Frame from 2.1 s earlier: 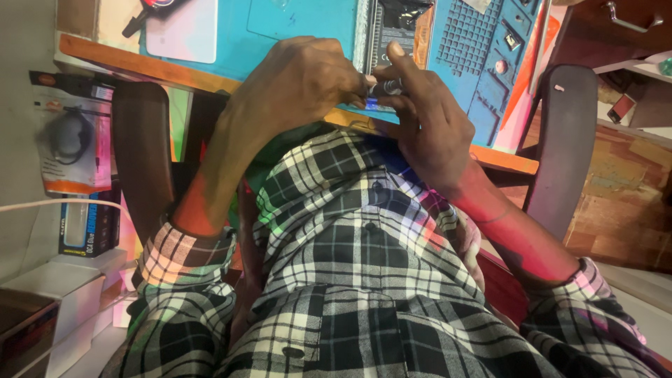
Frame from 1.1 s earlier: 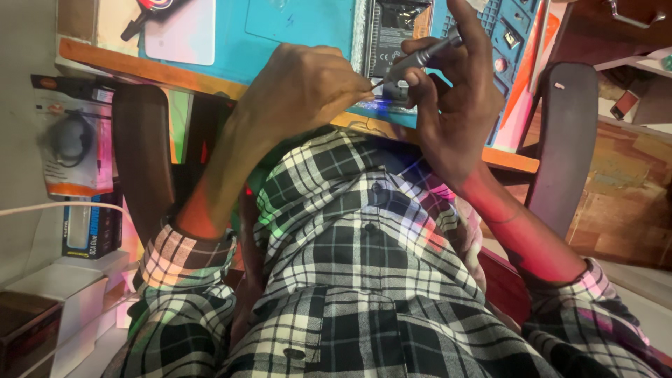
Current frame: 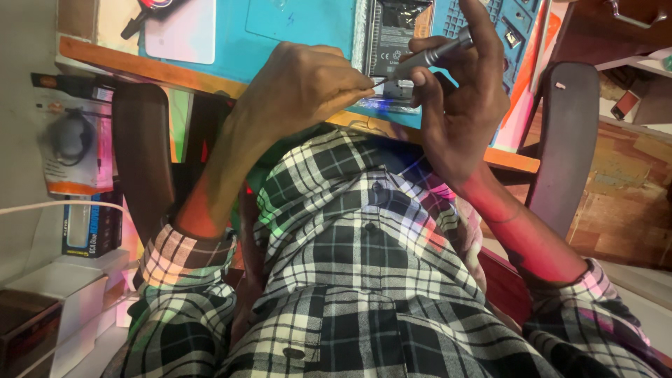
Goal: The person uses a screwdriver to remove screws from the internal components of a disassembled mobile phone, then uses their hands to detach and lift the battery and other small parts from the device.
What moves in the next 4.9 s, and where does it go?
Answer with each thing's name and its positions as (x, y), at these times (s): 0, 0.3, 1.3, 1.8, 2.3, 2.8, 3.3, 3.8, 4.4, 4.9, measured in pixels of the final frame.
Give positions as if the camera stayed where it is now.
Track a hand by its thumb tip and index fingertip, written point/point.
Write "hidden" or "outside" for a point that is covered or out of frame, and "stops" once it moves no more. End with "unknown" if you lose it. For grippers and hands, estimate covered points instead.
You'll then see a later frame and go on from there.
silver precision screwdriver: (425, 58) (427, 58) (402, 78) (388, 85) (375, 87) (382, 82) (381, 83) (381, 84) (428, 54) (426, 54)
left hand: (367, 96)/(365, 86) (365, 94)/(363, 82) (349, 84)/(360, 82) (355, 84)/(356, 82) (356, 86)/(348, 85) (356, 72)/(345, 64) (357, 72)/(338, 67) (356, 75)/(349, 66) (368, 94)/(363, 82) (370, 95)/(365, 81)
right hand: (417, 67)/(474, 11) (419, 68)/(475, 12) (397, 82)/(418, 39) (389, 91)/(401, 49) (388, 104)/(372, 67) (387, 102)/(381, 52) (383, 107)/(360, 69) (388, 95)/(374, 52) (409, 67)/(480, 10) (409, 69)/(475, 13)

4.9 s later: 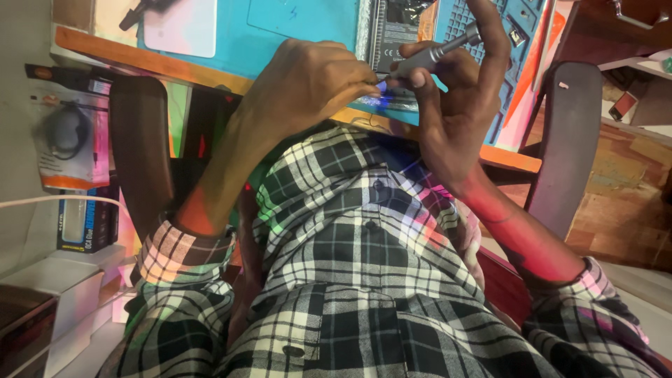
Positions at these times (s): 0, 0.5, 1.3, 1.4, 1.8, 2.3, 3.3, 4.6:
silver precision screwdriver: (433, 54) (438, 51) (441, 52) (440, 52) (441, 53) (441, 52) (412, 59) (427, 32)
left hand: (374, 94)/(369, 80) (376, 92)/(371, 78) (374, 88)/(371, 76) (375, 89)/(371, 77) (374, 89)/(370, 77) (375, 90)/(371, 76) (351, 57)/(347, 50) (351, 62)/(344, 59)
right hand: (415, 68)/(483, 13) (417, 67)/(489, 11) (420, 68)/(496, 16) (418, 69)/(494, 17) (419, 69)/(494, 17) (420, 66)/(496, 16) (403, 73)/(440, 21) (408, 48)/outside

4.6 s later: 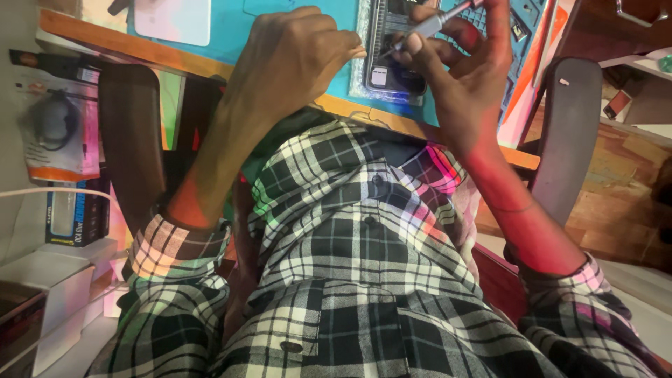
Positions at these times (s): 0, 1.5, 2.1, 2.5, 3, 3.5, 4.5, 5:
silver precision screwdriver: (433, 25) (424, 35) (426, 35) (424, 37) (396, 61) (396, 54) stops
left hand: (353, 54)/(346, 51) (357, 57)/(344, 50) (357, 58)/(345, 52) (360, 79)/(355, 70) (358, 79)/(355, 76) (364, 79)/(357, 73) (366, 77)/(357, 66) (362, 74)/(353, 67)
right hand: (412, 41)/outside (408, 61)/outside (406, 61)/outside (404, 62)/outside (386, 77)/(408, 25) (399, 76)/(398, 24) (401, 75)/(400, 20) (390, 74)/(386, 21)

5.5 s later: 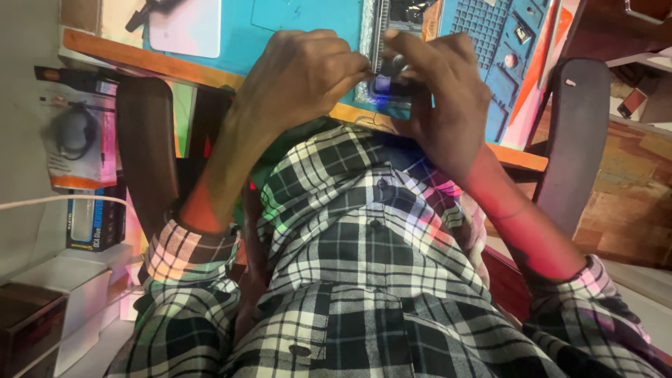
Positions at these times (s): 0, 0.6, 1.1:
silver precision screwdriver: (398, 63) (446, 30) (440, 34)
left hand: (364, 74)/(357, 70) (367, 80)/(361, 73) (378, 78)/(376, 63)
right hand: (405, 83)/(389, 36) (422, 48)/outside (421, 50)/outside

